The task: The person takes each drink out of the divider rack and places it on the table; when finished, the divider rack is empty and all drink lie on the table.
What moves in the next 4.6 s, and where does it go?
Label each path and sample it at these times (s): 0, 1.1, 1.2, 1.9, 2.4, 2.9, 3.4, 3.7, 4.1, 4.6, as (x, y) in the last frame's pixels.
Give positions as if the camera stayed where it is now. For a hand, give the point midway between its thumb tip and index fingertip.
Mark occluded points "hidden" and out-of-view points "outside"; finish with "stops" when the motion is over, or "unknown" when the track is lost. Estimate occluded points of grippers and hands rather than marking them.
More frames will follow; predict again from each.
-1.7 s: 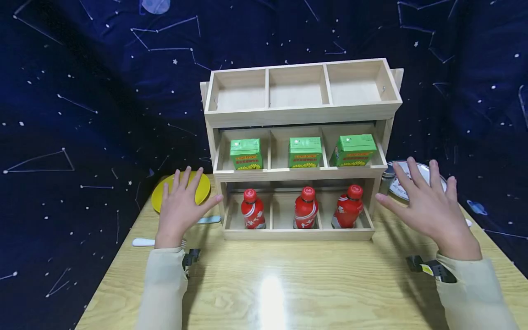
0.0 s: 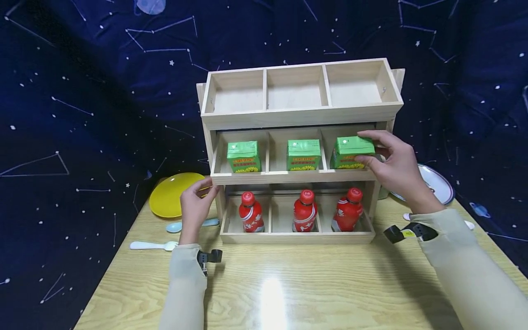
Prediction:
green drink carton: (352, 153) (415, 177) (417, 185) (392, 202) (389, 202) stops
right hand: (363, 146) (438, 162) (441, 173) (410, 190) (403, 193) (419, 185) (394, 173) (359, 166) (326, 153) (311, 150)

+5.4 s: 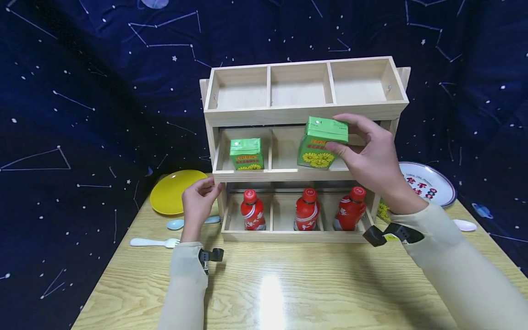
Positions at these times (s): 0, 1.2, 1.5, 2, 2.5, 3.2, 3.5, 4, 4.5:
green drink carton: (322, 143) (406, 198) (414, 209) (405, 221) (397, 222) (396, 221) (391, 223) stops
right hand: (335, 133) (424, 183) (430, 197) (419, 210) (411, 213) (411, 211) (418, 207) (400, 195) (356, 179)

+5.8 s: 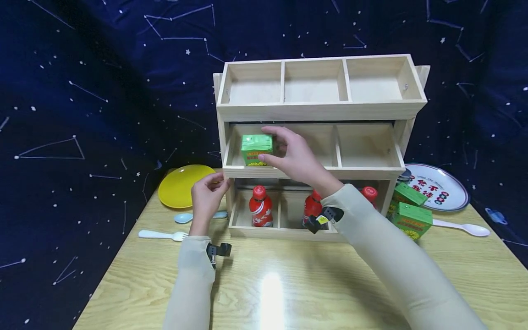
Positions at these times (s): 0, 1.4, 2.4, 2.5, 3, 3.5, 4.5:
green drink carton: (257, 150) (334, 165) (454, 209) (458, 216) (468, 233) (454, 230) (445, 230)
right hand: (267, 145) (348, 153) (471, 200) (475, 206) (488, 224) (470, 224) (457, 224)

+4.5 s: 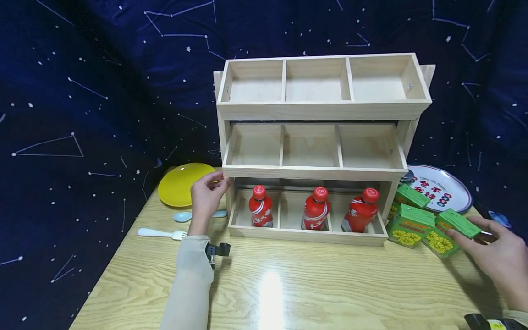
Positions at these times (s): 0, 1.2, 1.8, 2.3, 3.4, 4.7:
red drink bottle: (361, 212) (361, 212) (360, 212) (361, 210) (418, 236) (444, 252)
right hand: (461, 227) (393, 203) (369, 195) (373, 193) (438, 213) (462, 228)

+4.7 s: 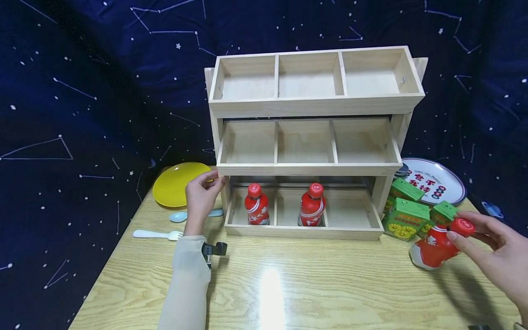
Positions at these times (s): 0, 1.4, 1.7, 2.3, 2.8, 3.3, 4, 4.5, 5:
red drink bottle: (439, 245) (451, 251) stops
red drink bottle: (312, 205) (312, 205) (312, 205) (312, 207) (315, 205) (328, 206) (373, 227) (402, 243) (407, 246)
right hand: (457, 221) (339, 193) (322, 191) (317, 193) (321, 188) (337, 187) (386, 205) (416, 221) (422, 225)

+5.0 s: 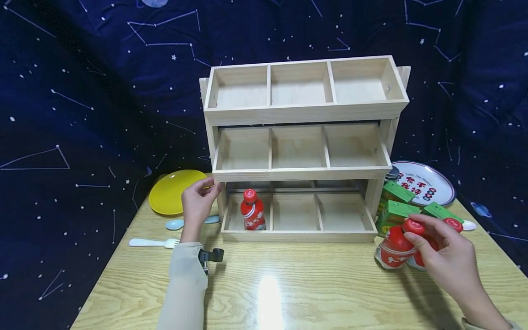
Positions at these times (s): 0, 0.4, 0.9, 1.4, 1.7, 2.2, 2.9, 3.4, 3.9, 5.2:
red drink bottle: (252, 210) (252, 210) (252, 210) (252, 210) (252, 210) (252, 210) (252, 210) (266, 205) (299, 220) (348, 245)
right hand: (412, 225) (409, 226) (391, 215) (335, 215) (309, 210) (271, 201) (251, 198) (269, 190) (304, 202) (357, 226)

